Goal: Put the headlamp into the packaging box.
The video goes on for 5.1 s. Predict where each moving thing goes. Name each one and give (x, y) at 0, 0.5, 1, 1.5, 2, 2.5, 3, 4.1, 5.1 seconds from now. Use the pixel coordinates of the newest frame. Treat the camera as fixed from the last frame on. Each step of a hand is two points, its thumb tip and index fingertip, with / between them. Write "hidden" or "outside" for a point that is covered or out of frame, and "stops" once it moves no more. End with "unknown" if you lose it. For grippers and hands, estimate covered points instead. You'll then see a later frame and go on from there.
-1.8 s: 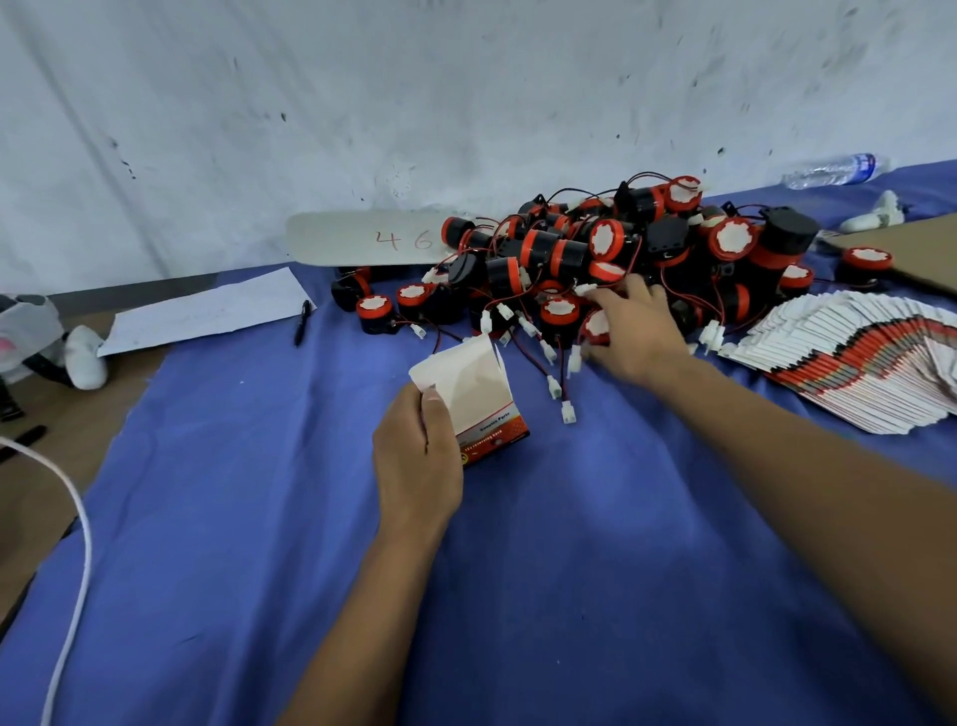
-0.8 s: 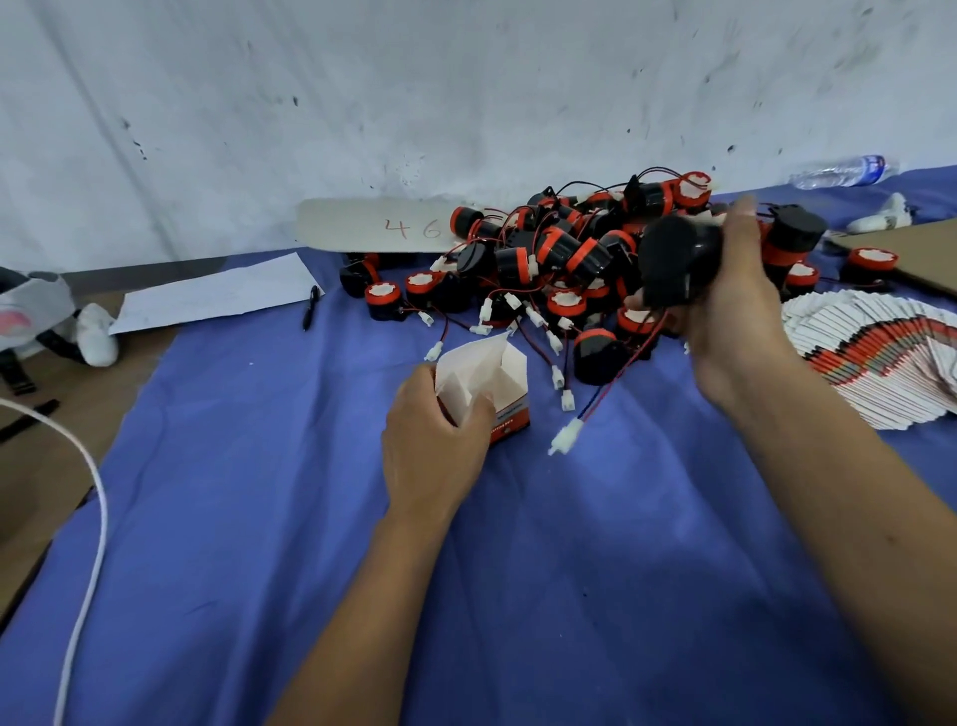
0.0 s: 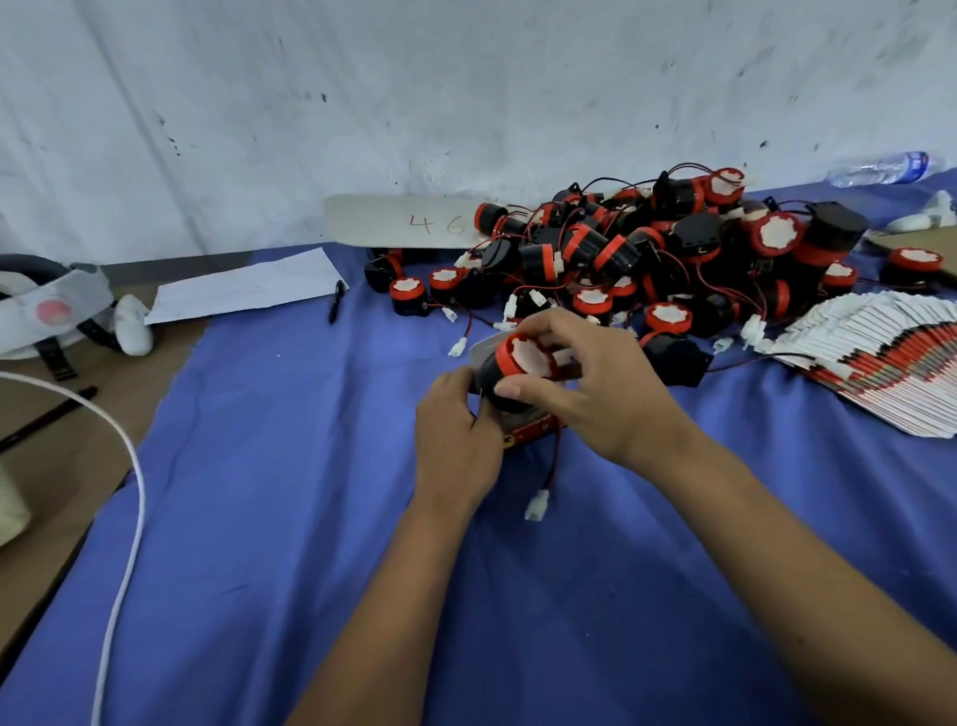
small red and white packaging box: (517, 419) (519, 413) (516, 389) (530, 392) (525, 397) (524, 392) (540, 406) (543, 396) (537, 394)
black and red wired headlamp: (516, 370) (520, 373) (511, 387) (516, 386) hidden hidden hidden (546, 390) hidden
left hand: (490, 393)/(503, 388) (486, 363)/(511, 387) (507, 372)/(498, 369) (515, 368)/(499, 373) (518, 396)/(531, 367) (543, 426)/(528, 378) (531, 428)/(531, 348) (524, 420)/(535, 376) (535, 426)/(543, 389)
right hand: (495, 387)/(512, 348) (522, 393)/(519, 350) (534, 384)/(516, 387) (590, 364)/(587, 370) (529, 378)/(526, 396) (526, 397)/(543, 392) (536, 372)/(531, 365) (572, 372)/(560, 359) (530, 354)/(532, 358)

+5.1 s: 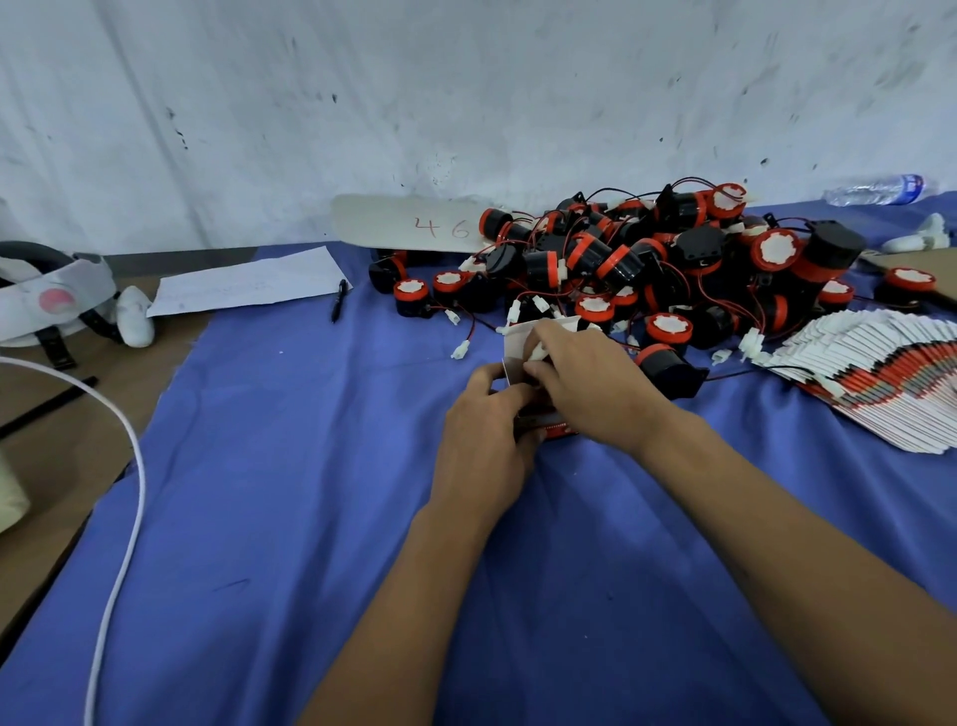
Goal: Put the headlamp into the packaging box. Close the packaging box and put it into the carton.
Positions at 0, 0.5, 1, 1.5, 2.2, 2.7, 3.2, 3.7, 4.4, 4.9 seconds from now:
small red and white packaging box: (538, 398) (533, 392) (537, 384) (539, 380) (539, 384) (545, 383) (555, 401) (545, 408) (541, 424) (539, 422)
left hand: (535, 430)/(544, 394) (519, 431)/(545, 416) (552, 430)/(506, 413) (546, 428)/(500, 414) (548, 427)/(515, 406) (547, 425)/(524, 381) (544, 433)/(530, 353) (524, 403)/(535, 371) (512, 424)/(532, 385) (516, 414)/(523, 396)
right hand: (533, 358)/(535, 362) (521, 375)/(515, 393) (546, 388)/(543, 406) (530, 391)/(522, 401) (525, 405)/(527, 421) (538, 415)/(529, 419) (596, 376)/(587, 358) (575, 394)/(591, 359) (552, 411)/(545, 387) (560, 417)/(547, 398)

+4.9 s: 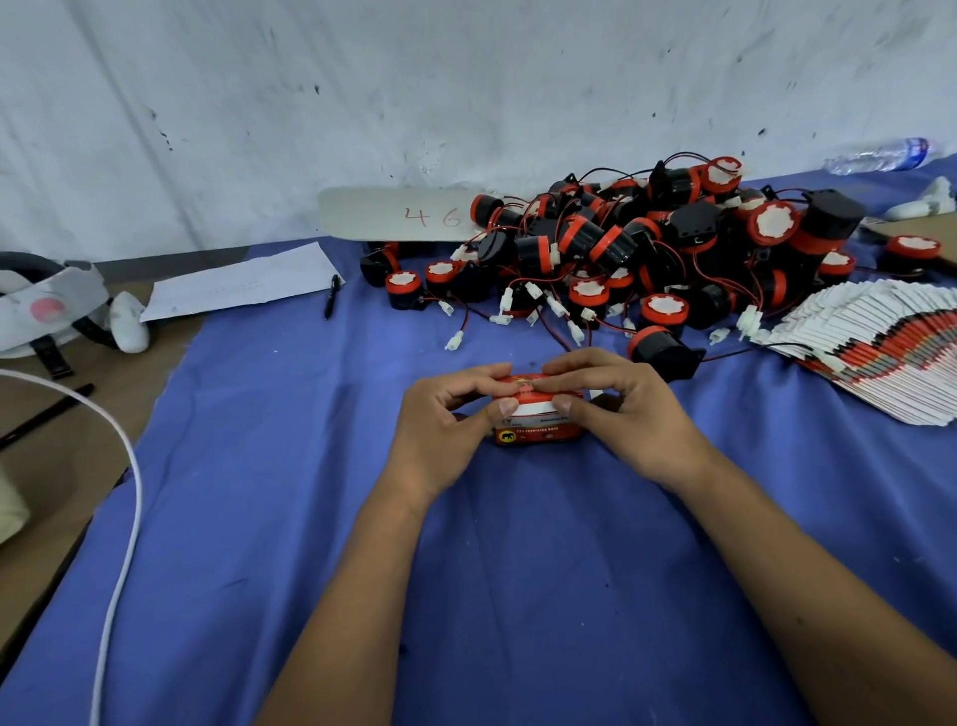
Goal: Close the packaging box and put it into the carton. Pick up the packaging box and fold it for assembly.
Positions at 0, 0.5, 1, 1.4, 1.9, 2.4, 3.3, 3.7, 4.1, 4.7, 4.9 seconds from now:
small red and white packaging box: (535, 410) (536, 409) (536, 407) (534, 407) (604, 411) outside outside outside hidden hidden hidden
small red and white packaging box: hidden hidden hidden hidden outside outside outside outside (840, 311) (486, 430) (495, 437)
left hand: (509, 403)/(515, 385) (509, 402)/(515, 398) (523, 418)/(515, 404) (519, 421)/(513, 415) (617, 412)/(616, 397) unknown
right hand: (554, 404)/(539, 386) (556, 407)/(552, 399) (551, 422)/(552, 403) (553, 416)/(556, 417) (659, 412)/(645, 387) unknown

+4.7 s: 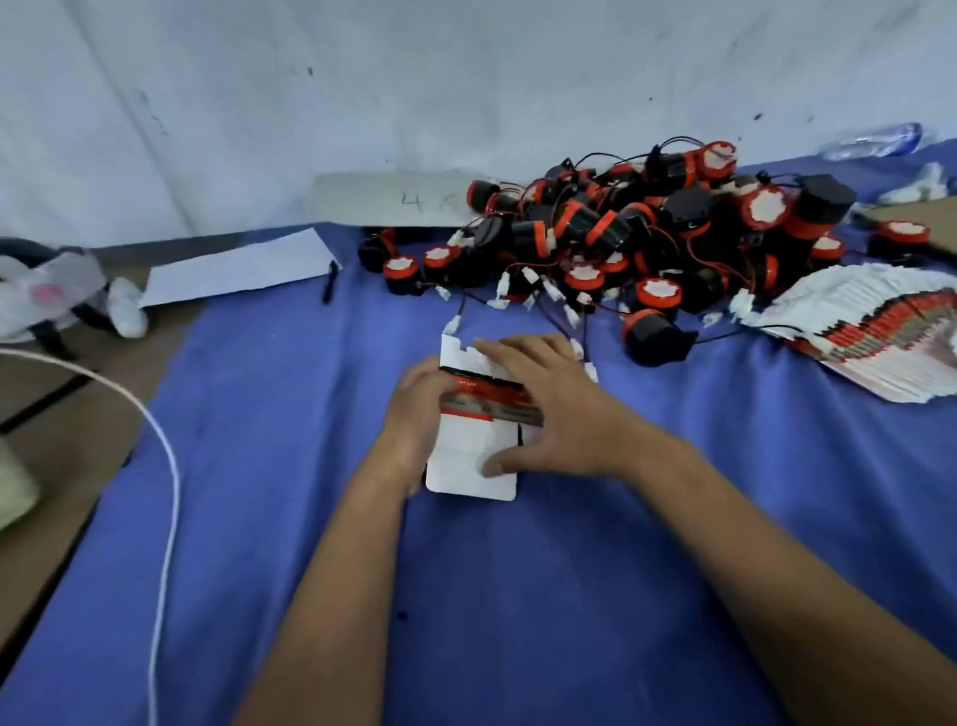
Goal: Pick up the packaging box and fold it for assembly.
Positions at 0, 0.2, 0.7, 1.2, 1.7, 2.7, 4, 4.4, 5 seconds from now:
small red and white packaging box: (484, 410) (493, 417) (524, 354) (520, 343) (546, 348) (499, 343) (493, 348) (517, 349) (479, 356)
left hand: (459, 384)/(485, 377) (457, 371)/(486, 357) (521, 382)/(524, 351) (490, 328)/(475, 319) (566, 417)/(525, 320) (484, 325)/(496, 364) (491, 355)/(477, 304) (520, 375)/(509, 308) (479, 349)/(465, 313)
right hand: (481, 465)/(479, 342) (488, 460)/(498, 344) (529, 371)/(569, 310) (551, 341)/(564, 293) (565, 347)/(542, 353) (493, 410)/(525, 298) (488, 419)/(512, 341) (530, 374)/(522, 316) (481, 434)/(489, 336)

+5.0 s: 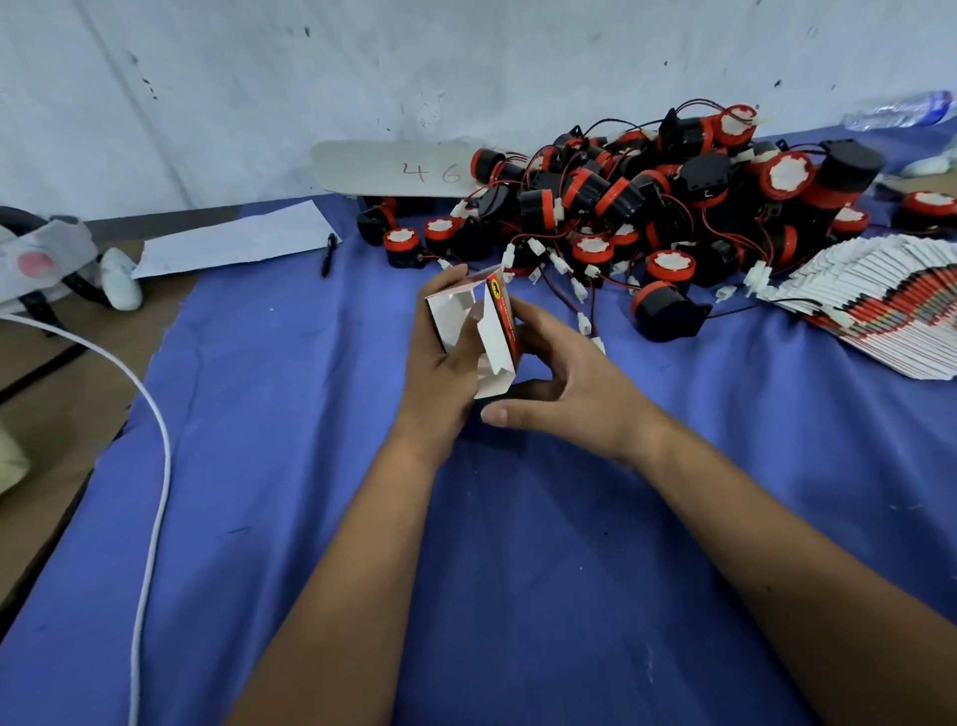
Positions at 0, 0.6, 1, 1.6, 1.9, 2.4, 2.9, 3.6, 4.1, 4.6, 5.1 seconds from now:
small red and white packaging box: (481, 329) (517, 327) (510, 329) (510, 335) (507, 331) (514, 330) (543, 334) (551, 334) (549, 334) (549, 339) (549, 344)
left hand: (481, 321)/(467, 283) (497, 290)/(511, 277) (487, 296)/(510, 282) (503, 306)/(511, 287) (500, 298)/(495, 280) (487, 306)/(498, 277) (530, 368)/(523, 270) (547, 374)/(533, 278) (560, 378)/(538, 280) (559, 376)/(532, 283) (557, 381)/(534, 290)
right hand: (483, 407)/(492, 306) (510, 348)/(527, 291) (515, 351)/(546, 247) (520, 352)/(513, 269) (513, 366)/(505, 279) (515, 332)/(519, 272) (539, 327)/(547, 275) (538, 326)/(556, 303) (555, 337)/(554, 306) (555, 338)/(550, 300) (547, 351)/(545, 309)

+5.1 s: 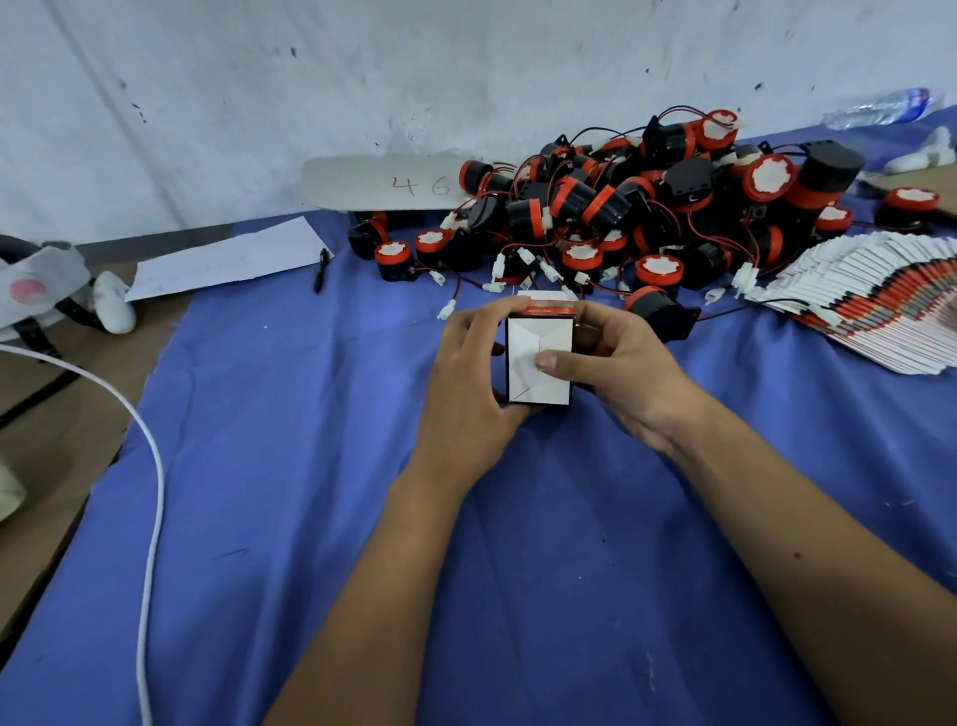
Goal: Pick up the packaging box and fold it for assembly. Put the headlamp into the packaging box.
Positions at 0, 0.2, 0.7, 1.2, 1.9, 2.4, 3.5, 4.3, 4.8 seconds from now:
small red and white packaging box: (540, 353) (524, 352) (503, 341) (506, 357) (464, 356) (495, 373) (503, 358) (491, 351) (498, 347)
black and red wired headlamp: (662, 313) (662, 313) (662, 313) (635, 317) (511, 346) (496, 343) (496, 353) stops
left hand: (550, 390)/(523, 301) (537, 384)/(506, 296) (480, 355)/(486, 360) (471, 348)/(470, 347) (424, 353)/(429, 359) (460, 351)/(467, 366) (488, 340)/(468, 350) (497, 342)/(484, 343) (514, 389)/(503, 342)
right hand: (539, 361)/(536, 319) (540, 358)/(529, 319) (529, 396)/(496, 390) (637, 355)/(630, 287) (535, 377)/(535, 326) (502, 377)/(493, 306) (555, 321)/(578, 342) (517, 337)/(518, 337) (495, 351)/(528, 336)

